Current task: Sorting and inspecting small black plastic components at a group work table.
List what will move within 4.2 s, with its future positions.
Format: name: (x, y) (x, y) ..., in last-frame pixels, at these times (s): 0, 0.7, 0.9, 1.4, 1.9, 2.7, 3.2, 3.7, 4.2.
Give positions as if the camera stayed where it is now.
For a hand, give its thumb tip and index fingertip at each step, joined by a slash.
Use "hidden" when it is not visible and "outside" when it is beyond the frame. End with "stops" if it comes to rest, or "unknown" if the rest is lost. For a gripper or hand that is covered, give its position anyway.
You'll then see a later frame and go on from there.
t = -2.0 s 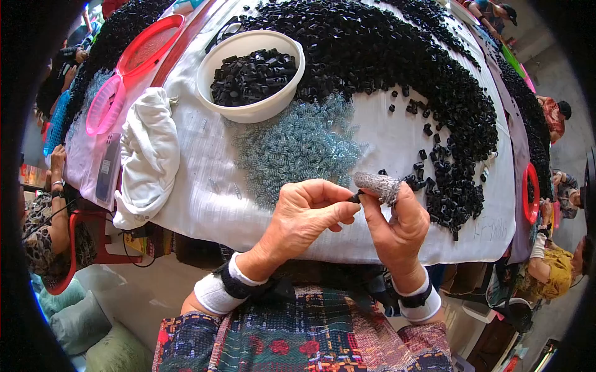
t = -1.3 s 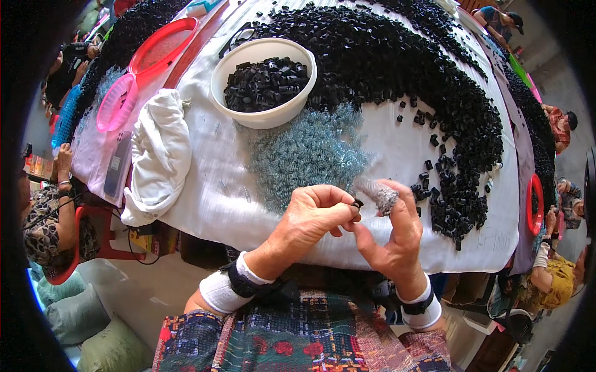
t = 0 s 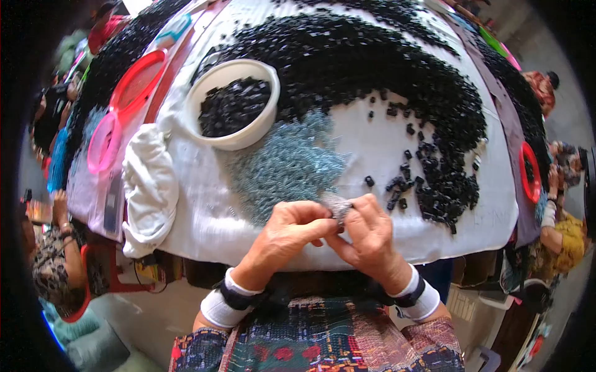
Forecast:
small black plastic housing: (339, 227) (231, 95) hidden hidden hidden hidden hidden hidden hidden
small black plastic housing: (369, 181) (369, 178) (372, 183) (347, 190) (314, 199) (307, 198) (316, 213) (319, 222) (327, 223)
handful of black plastic components: hidden hidden hidden hidden hidden (324, 82) (346, 138) (361, 178) (384, 177)
left hand: (335, 224)/(338, 223) (220, 103)/(236, 99) (228, 113)/(244, 106) (323, 202)/(329, 199) (304, 193)/(313, 190) (299, 194)/(306, 192) (309, 207)/(316, 206) (314, 218)/(319, 217) (320, 218)/(325, 217)
right hand: (327, 230)/(341, 216) (373, 188)/(371, 172) (371, 192)/(373, 175) (334, 224)/(335, 193) (361, 100)/(350, 87) (332, 97)/(315, 82) (359, 145)/(351, 127) (376, 183)/(369, 168) (382, 216)/(375, 199)

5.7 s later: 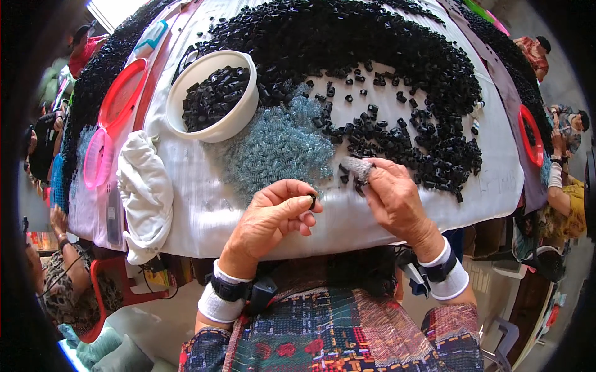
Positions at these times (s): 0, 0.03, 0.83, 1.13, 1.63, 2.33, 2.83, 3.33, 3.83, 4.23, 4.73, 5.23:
small black plastic housing: (312, 200) (312, 199) (303, 193) (305, 197) (305, 194) (319, 192) (324, 188) (324, 185) (316, 182) hidden hidden hidden
left hand: (304, 198)/(311, 191) (303, 197)/(311, 191) (294, 196)/(300, 188) (297, 201)/(302, 190) (296, 199)/(301, 190) (311, 196)/(316, 191) (325, 194)/(323, 187) (327, 190)/(326, 183) (330, 186)/(330, 177) (328, 176)/(332, 188) (319, 167)/(333, 186) (321, 176)/(332, 174)
right hand: (366, 189)/(359, 174) (368, 189)/(363, 175) (346, 189)/(339, 174) (368, 185)/(368, 174) (359, 187)/(356, 175) (353, 194)/(356, 170) (341, 198)/(337, 165) (340, 187)/(333, 169) (340, 177)/(338, 160) (342, 165)/(342, 152) (347, 168)/(345, 153) (353, 176)/(353, 158)

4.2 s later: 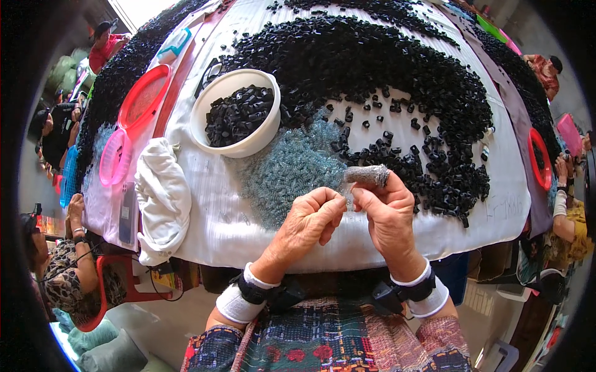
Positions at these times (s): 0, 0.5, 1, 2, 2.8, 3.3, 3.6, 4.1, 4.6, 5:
left hand: (343, 198)/(345, 210) (334, 190)/(346, 208) (336, 199)/(346, 196) (347, 218)/(347, 207) stops
right hand: (357, 189)/(357, 177) (361, 191)/(360, 177) (366, 200)/(366, 182) (362, 212)/(363, 200) (359, 214)/(355, 202) (363, 209)/(362, 193) (361, 209)/(364, 195) (361, 210)/(363, 196) (363, 213)/(365, 199) (370, 208)/(375, 192)

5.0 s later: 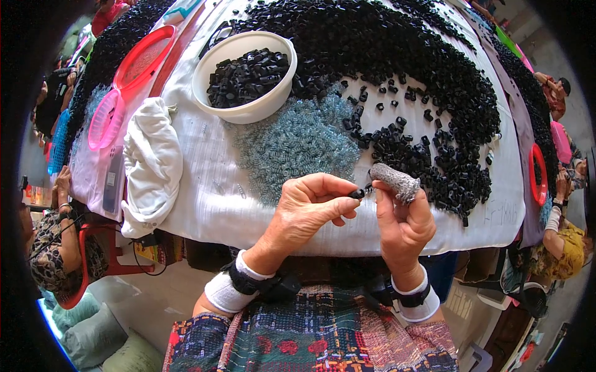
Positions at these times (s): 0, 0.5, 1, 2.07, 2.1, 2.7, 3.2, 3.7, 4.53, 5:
left hand: (353, 201)/(355, 190) (353, 205)/(351, 190) (352, 205)/(353, 192) (350, 205)/(353, 196) (349, 205)/(352, 195) (345, 197)/(353, 192) (326, 178)/(349, 191) (343, 200)/(348, 192) (340, 197)/(346, 188) (338, 202)/(345, 191)
right hand: (378, 193)/(387, 176) (370, 199)/(377, 183) (367, 199)/(370, 187) (373, 193)/(379, 178) (375, 192)/(380, 176) (370, 195)/(378, 183) (367, 194)/(372, 182) (362, 202)/(363, 190) (385, 200)/(386, 192) (374, 194)/(372, 182)

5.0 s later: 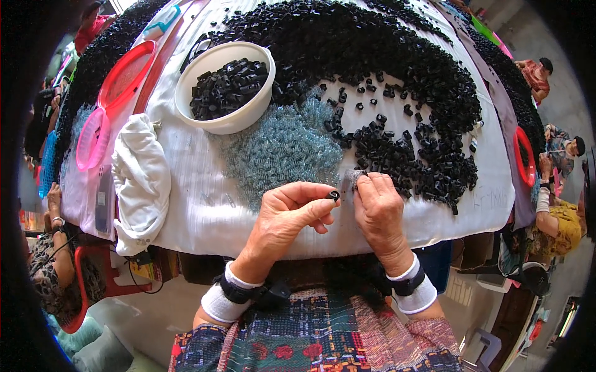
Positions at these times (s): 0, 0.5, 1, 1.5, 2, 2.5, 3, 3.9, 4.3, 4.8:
small black plastic housing: (333, 195) (334, 195) (337, 195) (345, 197) (343, 198) (344, 196) (343, 189) (346, 201) stops
left hand: (326, 203)/(332, 192) (328, 204)/(333, 193) (331, 204)/(336, 193) (340, 206)/(342, 194) (340, 206)/(340, 196) (342, 202)/(341, 196) (335, 192)/(337, 191) (341, 200)/(342, 199) (338, 201)/(340, 200) (328, 192)/(338, 194)
right hand: (361, 193)/(358, 181) (363, 190)/(363, 178) (363, 194)/(362, 183) (360, 196)/(369, 175) (355, 197)/(362, 183) (355, 202)/(360, 197) (328, 213)/(351, 174) (334, 209)/(347, 186) (336, 205)/(346, 192) (334, 207)/(349, 196)

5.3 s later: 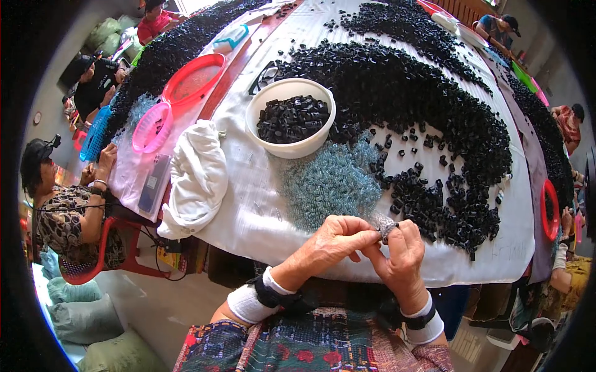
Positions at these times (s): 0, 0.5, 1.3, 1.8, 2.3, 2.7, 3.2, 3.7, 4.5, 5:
small black plastic housing: (336, 178) (295, 124) hidden hidden hidden hidden hidden hidden hidden hidden
small black plastic housing: hidden hidden hidden (360, 218) (353, 215) (349, 216) (358, 232) (359, 233) (364, 229) (376, 229)
left hand: (375, 233)/(378, 239) (285, 124)/(299, 127) (346, 208)/(354, 206) (354, 210)/(359, 208) (350, 214)/(357, 209) (343, 216)/(350, 210) (353, 234)/(358, 228) (355, 235)/(360, 231) (361, 234)/(363, 228) (372, 235)/(374, 228)
right hand: (367, 241)/(384, 236) (412, 219)/(419, 213) (398, 215)/(401, 202) (378, 227)/(382, 204) (413, 206)/(414, 188) (409, 211)/(409, 199) (421, 205)/(421, 187) (392, 224)/(393, 212) (390, 230)/(396, 207) (382, 230)/(398, 200)

